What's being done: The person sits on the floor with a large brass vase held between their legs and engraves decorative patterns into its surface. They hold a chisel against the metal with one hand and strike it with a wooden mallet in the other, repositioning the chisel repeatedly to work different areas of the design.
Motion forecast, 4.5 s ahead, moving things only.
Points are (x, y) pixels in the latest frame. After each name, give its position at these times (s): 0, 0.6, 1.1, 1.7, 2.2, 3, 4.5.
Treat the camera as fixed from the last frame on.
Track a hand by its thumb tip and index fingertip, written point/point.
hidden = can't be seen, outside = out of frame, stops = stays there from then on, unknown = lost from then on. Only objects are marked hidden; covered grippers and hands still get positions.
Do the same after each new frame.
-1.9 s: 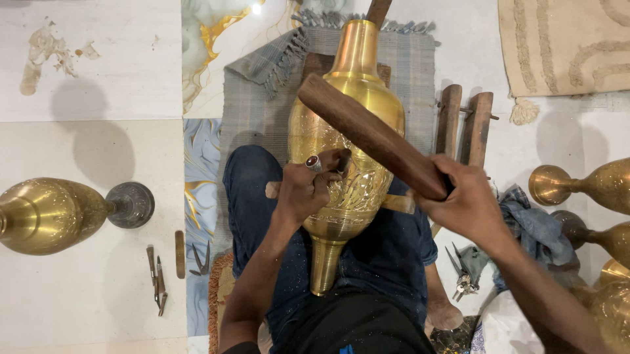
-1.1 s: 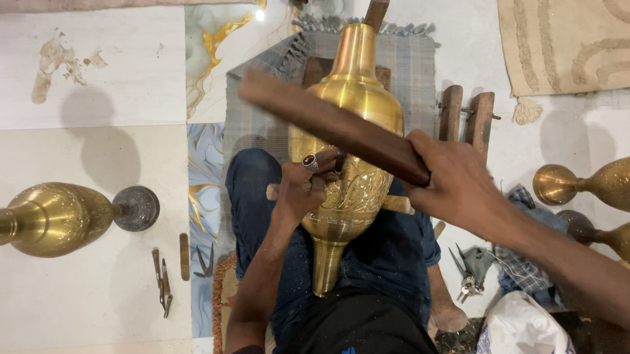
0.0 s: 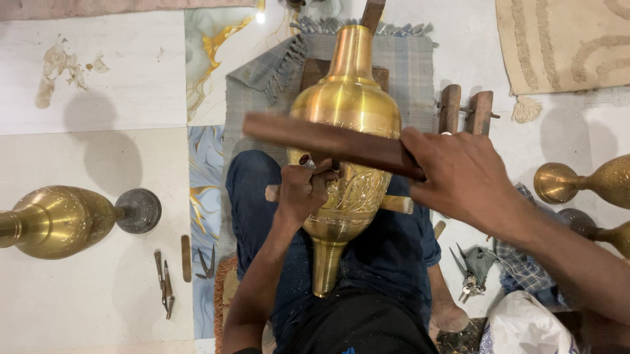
wooden mallet stick: (335, 145) (333, 101) (356, 77) (340, 146) (339, 144) (334, 138) (340, 142)
right hand: (421, 178)/(419, 158) (413, 182)/(415, 155) (406, 175)/(414, 148) (415, 187)/(419, 164) stops

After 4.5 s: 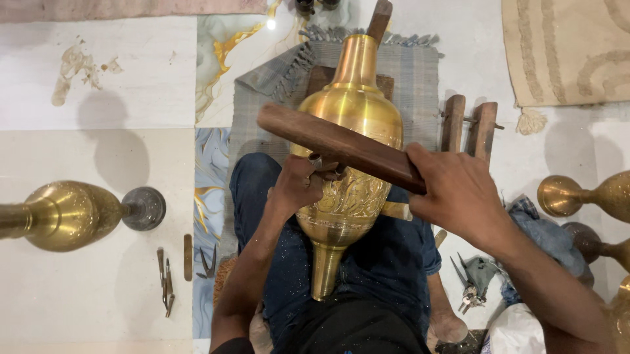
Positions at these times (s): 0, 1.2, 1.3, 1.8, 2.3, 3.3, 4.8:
wooden mallet stick: (343, 148) (384, 107) (351, 144) (385, 120) (403, 119) (382, 154) (410, 181)
small dark chisel: (341, 170) (351, 163) (348, 169) (351, 163) (352, 168) (354, 168) (366, 174)
left hand: (324, 171)/(344, 152) (327, 170)/(354, 149) (326, 172)/(351, 152) (328, 169)/(356, 147) (323, 171)/(353, 154) (332, 170)/(361, 157) (335, 177)/(351, 170)
right hand: (416, 194)/(415, 168) (409, 185)/(416, 167) (408, 194)/(414, 173) (413, 192)/(422, 179) (410, 196)/(425, 186) (411, 211)/(421, 198) (414, 230)/(427, 217)

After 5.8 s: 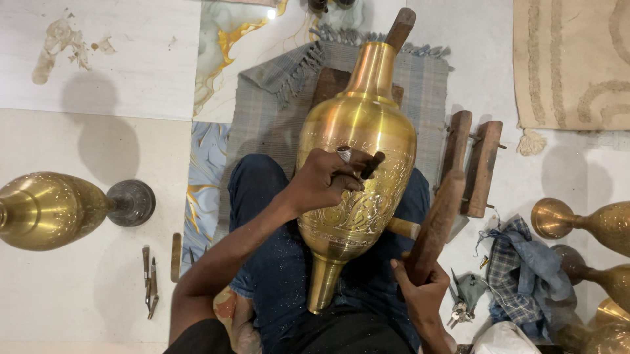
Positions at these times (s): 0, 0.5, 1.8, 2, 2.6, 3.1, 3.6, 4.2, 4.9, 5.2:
wooden mallet stick: (435, 230) (425, 221) (434, 230) (435, 226) (446, 224) (494, 232) (433, 210) (505, 240) (439, 227) (431, 224)
small dark chisel: (371, 166) (382, 194) (383, 195) (384, 194) (390, 195) (390, 194) (388, 194) (390, 197) (385, 186) (384, 198)
left hand: (350, 178)/(369, 168) (348, 196)/(381, 184) (351, 192)/(391, 185) (354, 195)/(378, 187) (361, 197)/(400, 186) (362, 194)/(398, 186) (365, 193)/(371, 189) (361, 191)/(393, 188) (355, 184)/(394, 179) (360, 192)/(398, 193)
right hand: (396, 260)/(406, 252) (401, 257)/(413, 249) (436, 261)/(445, 258) (439, 263)/(447, 258) (438, 258)/(446, 250) (432, 250)/(444, 241) (431, 248)/(439, 246) (433, 249)/(444, 245) (408, 263)/(418, 256) (416, 262)/(431, 253)

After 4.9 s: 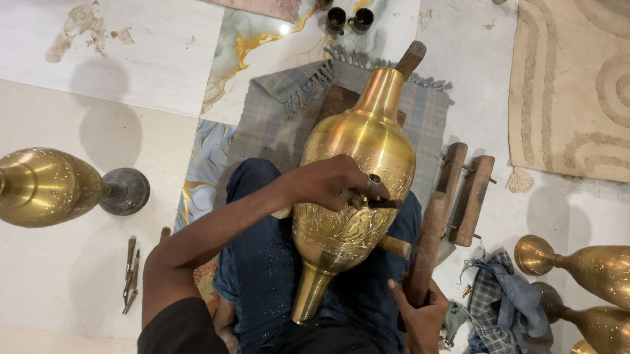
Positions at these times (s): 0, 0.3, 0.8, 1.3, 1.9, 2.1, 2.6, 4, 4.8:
wooden mallet stick: (426, 251) (420, 247) (458, 281) (439, 271) (419, 250) (429, 250) (445, 262) (484, 301) (434, 267)
small dark chisel: (380, 204) (378, 215) (384, 218) (384, 218) (381, 217) stops
left hand: (351, 198)/(389, 197) (355, 207)/(392, 212) (358, 206)/(383, 211) (358, 206)/(370, 210) (359, 207)/(368, 207) (355, 206)/(377, 209) (355, 207)/(365, 206) (351, 204)/(386, 209) (353, 204)/(384, 210)
right hand: (393, 284)/(403, 278) (401, 283)/(417, 276) (410, 284)/(424, 280) (411, 284)/(422, 285) (409, 280)/(423, 273) (407, 271)/(420, 269) (411, 271)/(420, 270) (415, 277)/(426, 275) (414, 280)/(421, 280)

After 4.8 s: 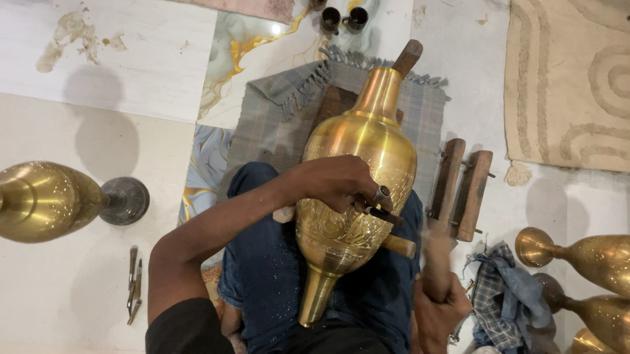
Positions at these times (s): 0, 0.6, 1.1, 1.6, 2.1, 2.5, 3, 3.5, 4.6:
wooden mallet stick: (437, 264) (476, 279) (467, 279) (465, 268) (485, 291) (452, 274) (479, 293) (442, 282) (425, 248)
left hand: (355, 204)/(387, 209) (362, 207)/(390, 211) (361, 206)/(390, 211) (358, 203)/(393, 209) (360, 203)/(393, 210) (358, 208)/(384, 212) (362, 203)/(396, 211) (357, 204)/(393, 212) (360, 199)/(396, 201)

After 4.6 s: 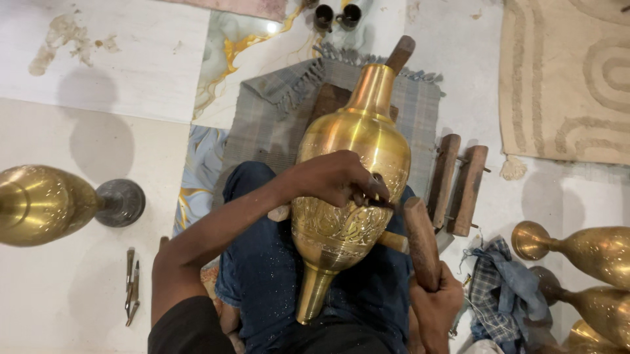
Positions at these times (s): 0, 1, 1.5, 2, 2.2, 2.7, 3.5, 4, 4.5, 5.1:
wooden mallet stick: (421, 244) (422, 250) (437, 259) (471, 275) (443, 260) (443, 274) (403, 262) (399, 261) (377, 265) (377, 267)
small dark chisel: (378, 203) (381, 210) (382, 210) (383, 208) (383, 209) (381, 210) (210, 205) (229, 188) hidden hidden
left hand: (355, 196)/(391, 197) (358, 200)/(387, 205) (358, 197)/(388, 207) (358, 200)/(391, 202) (359, 198)/(383, 203) (354, 199)/(373, 202) (223, 199)/(210, 193) (250, 186)/(234, 166) (323, 111)/(343, 111) (314, 104)/(340, 112)
right hand: (414, 273)/(423, 269) (406, 266)/(416, 265) (413, 268)/(421, 267) (414, 269)/(422, 270) (413, 264)/(420, 264) (406, 266)/(416, 259) (372, 277)/(375, 269) (372, 266)/(371, 256) (353, 281)/(338, 258) (351, 285)/(341, 276)

